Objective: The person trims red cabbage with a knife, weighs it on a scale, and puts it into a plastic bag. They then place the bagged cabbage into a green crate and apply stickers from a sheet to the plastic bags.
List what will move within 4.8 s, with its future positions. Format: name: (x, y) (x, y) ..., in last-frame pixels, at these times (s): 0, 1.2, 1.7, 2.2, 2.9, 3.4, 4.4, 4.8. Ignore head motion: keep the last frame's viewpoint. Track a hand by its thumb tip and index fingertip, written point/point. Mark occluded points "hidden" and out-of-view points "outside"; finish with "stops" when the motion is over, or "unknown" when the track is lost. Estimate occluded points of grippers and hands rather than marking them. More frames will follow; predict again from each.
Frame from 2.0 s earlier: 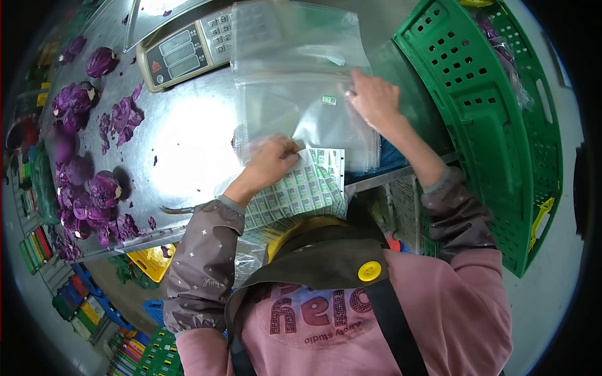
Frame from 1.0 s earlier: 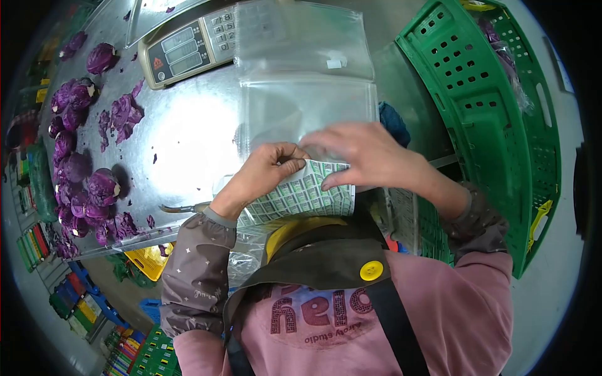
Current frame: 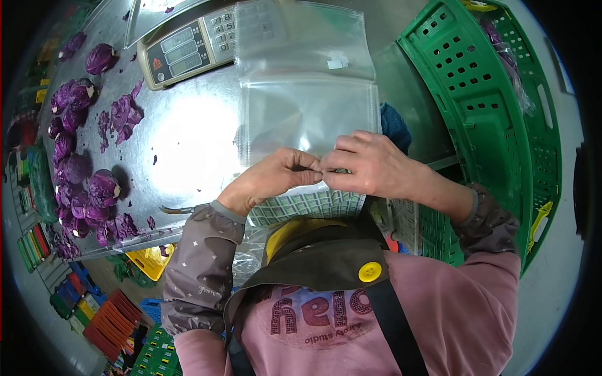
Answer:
sheet of green stickers: (303, 202) (309, 191) (310, 191) (306, 200) (304, 194) (319, 192) (307, 192) (305, 192)
small green sticker: (325, 172) (342, 74) (342, 74) (342, 74) (342, 74) hidden hidden hidden
small green sticker: hidden hidden hidden (326, 176) (339, 104) hidden hidden hidden
left hand: (324, 179)/(328, 177) (316, 165)/(317, 161) (314, 164)/(316, 163) (327, 181)/(332, 179) (305, 160)/(307, 161) (325, 167)/(327, 170) (314, 160)/(314, 160) (311, 163)/(310, 164)
right hand: (341, 180)/(334, 177) (367, 141)/(366, 125) (376, 48)/(377, 37) (344, 186)/(331, 179) (362, 134)/(364, 113) (385, 29)/(388, 29) (337, 95)/(343, 92) (365, 133)/(363, 114)

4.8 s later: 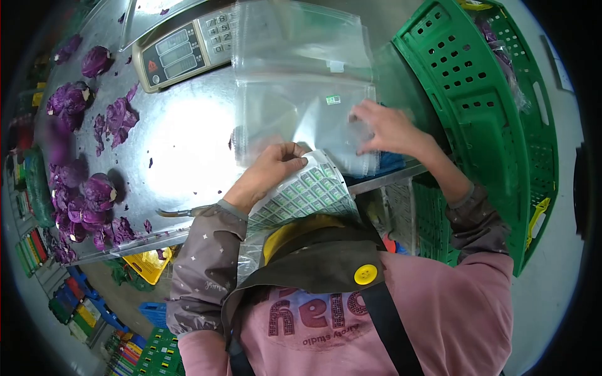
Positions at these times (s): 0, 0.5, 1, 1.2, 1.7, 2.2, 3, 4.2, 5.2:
sheet of green stickers: (301, 194) (317, 192) (324, 195) (338, 218) (312, 234) (296, 245) (205, 245) (203, 242) (193, 259)
stack of clear plastic bags: (305, 99) (305, 99) (300, 96) (300, 97) (298, 98) (293, 92) (294, 84) stops
left hand: (306, 164)/(306, 165) (312, 164)/(312, 156) (318, 170)/(318, 154) (337, 220)/(337, 211) (312, 233)/(307, 228) (301, 239)/(297, 233) (179, 241)/(178, 220) (162, 230)/(160, 225) (214, 232)/(200, 228)
right hand: (360, 133)/(358, 115) (371, 41)/(369, 45) (327, 102)/(321, 79) (323, 99)/(321, 76) (341, 166)/(337, 147) (338, 158)/(345, 145) (265, 181)/(268, 160) (257, 197)/(254, 180) (246, 226)/(241, 219)

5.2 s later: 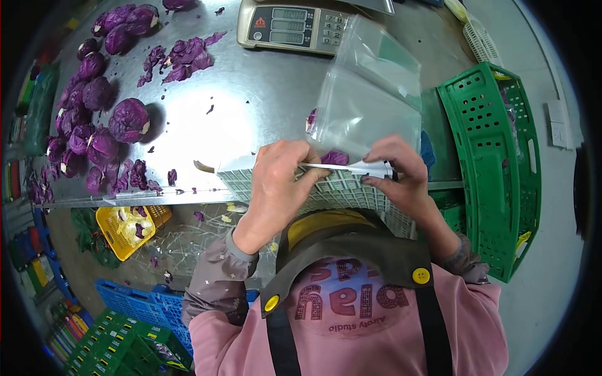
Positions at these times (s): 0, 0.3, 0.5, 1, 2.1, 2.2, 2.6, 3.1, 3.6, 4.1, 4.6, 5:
sheet of green stickers: (315, 185) (321, 183) (318, 178) (328, 177) (296, 184) (294, 185) (284, 188) (189, 138) (205, 122) stops
row of small green stickers: hidden hidden hidden hidden hidden hidden (363, 142) (417, 134) (422, 129) (393, 125) (447, 121) (395, 116)
left hand: (322, 174)/(313, 164) (329, 167)/(321, 157) (335, 161)/(329, 150) (349, 154)/(345, 140) (334, 146)/(328, 131) (335, 147)/(330, 129) (340, 133)/(333, 134) (263, 86)/(279, 70) (351, 125)/(350, 119) (361, 122)/(363, 109) (336, 68)/(339, 72) (348, 141)/(357, 120)
right hand: (367, 170)/(374, 159) (378, 165)/(384, 162) (381, 162)/(383, 153) (387, 167)/(381, 155) (368, 143)/(366, 124) (367, 140)/(365, 129) (373, 154)/(367, 144) (422, 125)/(418, 127) (420, 113)/(420, 118) (394, 116)/(398, 116) (451, 108)/(447, 109) (398, 113)/(401, 110)

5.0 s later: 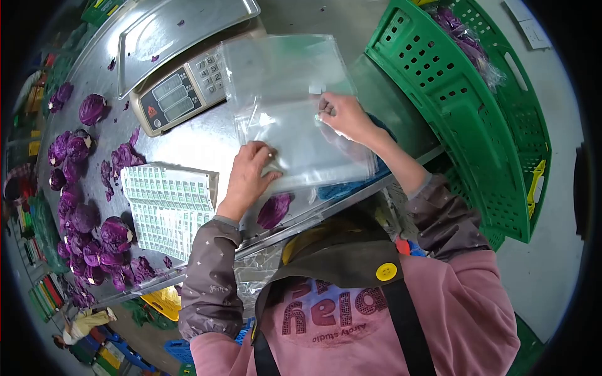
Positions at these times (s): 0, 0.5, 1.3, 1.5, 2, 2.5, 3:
row of small green stickers: (322, 120) (327, 129) (333, 124) (334, 122) (338, 118) hidden hidden
left hand: (279, 179)/(276, 154) (269, 136)/(255, 107) (281, 149)/(274, 147) (255, 93)/(257, 101) (265, 167)/(263, 155) (272, 154)/(267, 151) (277, 167)/(273, 145)
right hand: (323, 115)/(325, 109) (321, 124)/(320, 113) (369, 80)/(361, 73) (360, 90)/(353, 81) (340, 118)/(337, 105) (347, 94)/(348, 85) (305, 98)/(304, 89)

